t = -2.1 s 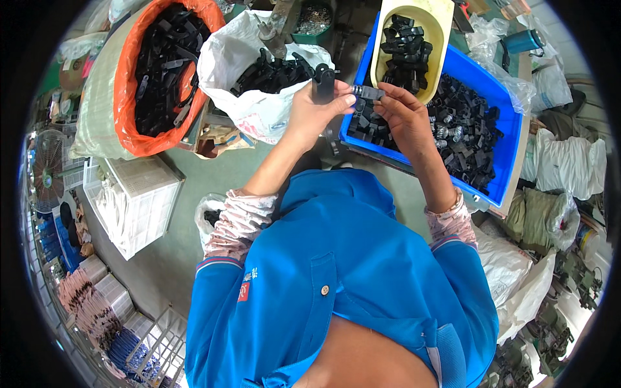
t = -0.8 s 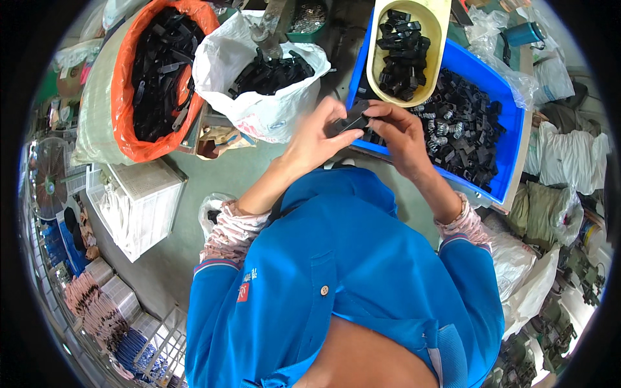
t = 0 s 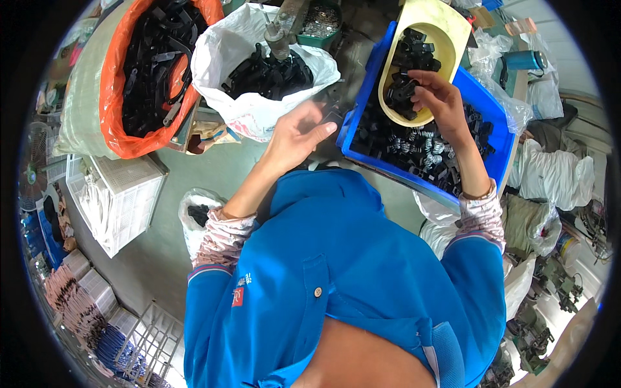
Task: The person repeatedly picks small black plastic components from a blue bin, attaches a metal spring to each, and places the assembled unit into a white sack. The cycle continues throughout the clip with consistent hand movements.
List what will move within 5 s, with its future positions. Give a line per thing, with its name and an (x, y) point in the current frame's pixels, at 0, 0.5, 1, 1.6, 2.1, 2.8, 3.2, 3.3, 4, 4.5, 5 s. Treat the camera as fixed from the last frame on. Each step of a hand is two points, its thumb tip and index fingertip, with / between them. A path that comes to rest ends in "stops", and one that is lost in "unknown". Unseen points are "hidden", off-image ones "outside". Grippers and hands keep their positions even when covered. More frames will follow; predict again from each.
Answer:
black plastic strap: (328, 119) (301, 89) (265, 69) (260, 58) (264, 45) (269, 31) (266, 32) (265, 32) (264, 29) hidden hidden
small black clip with metal spring: (336, 110) (309, 78) (271, 59) (271, 51) hidden hidden hidden hidden hidden hidden hidden
black plastic buckle: (406, 89) (338, 72) (295, 51) (296, 43) (287, 37) (296, 32) (293, 28) (291, 27) (290, 21) hidden hidden
left hand: (332, 127)/(317, 128) (306, 101)/(292, 100) (267, 80)/(253, 79) (264, 71)/(247, 66) (258, 57)/(260, 43) (263, 43)/(255, 35) (259, 45)/(253, 37) (261, 46)/(253, 37) (262, 43)/(251, 36) (217, 86)/(218, 71) (172, 60)/(174, 53)
right hand: (415, 92)/(408, 80) (355, 56)/(350, 67) (302, 52)/(299, 39) (310, 23)/(303, 35) (298, 24)/(298, 29) (305, 27)/(303, 23) (325, 16)/(320, 20) (322, 12)/(317, 16) (328, 12)/(323, 13) (306, 20)/(300, 18) (323, 22)/(318, 23)

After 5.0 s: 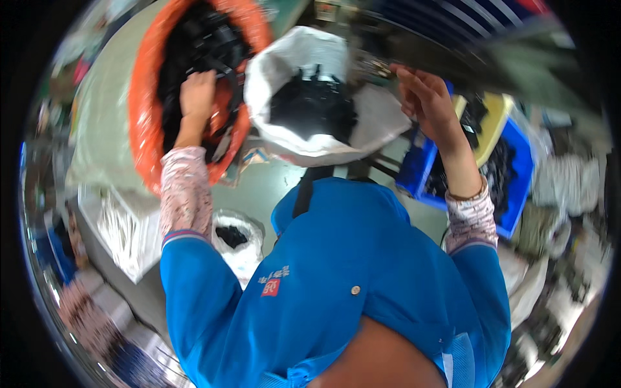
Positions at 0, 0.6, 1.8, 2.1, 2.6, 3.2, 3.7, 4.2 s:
black plastic strap: hidden (190, 66) (417, 194) (421, 192) (443, 179) (445, 186) (439, 174) (435, 173)
small black clip with metal spring: hidden hidden hidden (464, 169) (476, 187) (471, 191) (455, 179) (459, 177)
left hand: (207, 84)/(209, 76) (187, 84)/(178, 78) (431, 189)/(432, 181) (438, 190)/(439, 179) (454, 192)/(456, 177) (457, 198)/(461, 182) (456, 179)/(456, 165) (448, 176)/(446, 175)
right hand: (409, 74)/(396, 70) (434, 181)/(437, 172) (469, 185)/(468, 182) (462, 177)/(461, 177) (473, 189)/(473, 186) (475, 193)/(477, 192) (463, 191)/(461, 177) (468, 185)/(465, 174)

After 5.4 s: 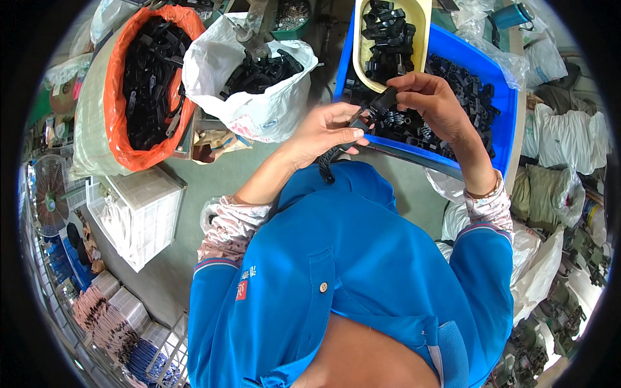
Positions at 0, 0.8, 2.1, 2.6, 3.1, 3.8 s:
black plastic strap: (349, 131) (354, 126) (283, 66) (246, 64) (236, 59) (231, 38)
small black clip with metal spring: (384, 101) (375, 104) (293, 59) (255, 55) (245, 50) (237, 31)
black plastic buckle: hidden hidden (367, 35) (279, 45) (269, 42) (256, 31)
left hand: (362, 132)/(367, 115) (365, 129)/(369, 113) (288, 81)/(274, 84) (251, 73)/(238, 76) (241, 69)/(227, 70) (229, 49)/(230, 28)
right hand: (399, 97)/(390, 85) (387, 105)/(379, 94) (384, 37)/(376, 29) (289, 43)/(292, 39) (272, 31)/(278, 40) (260, 24)/(260, 29)

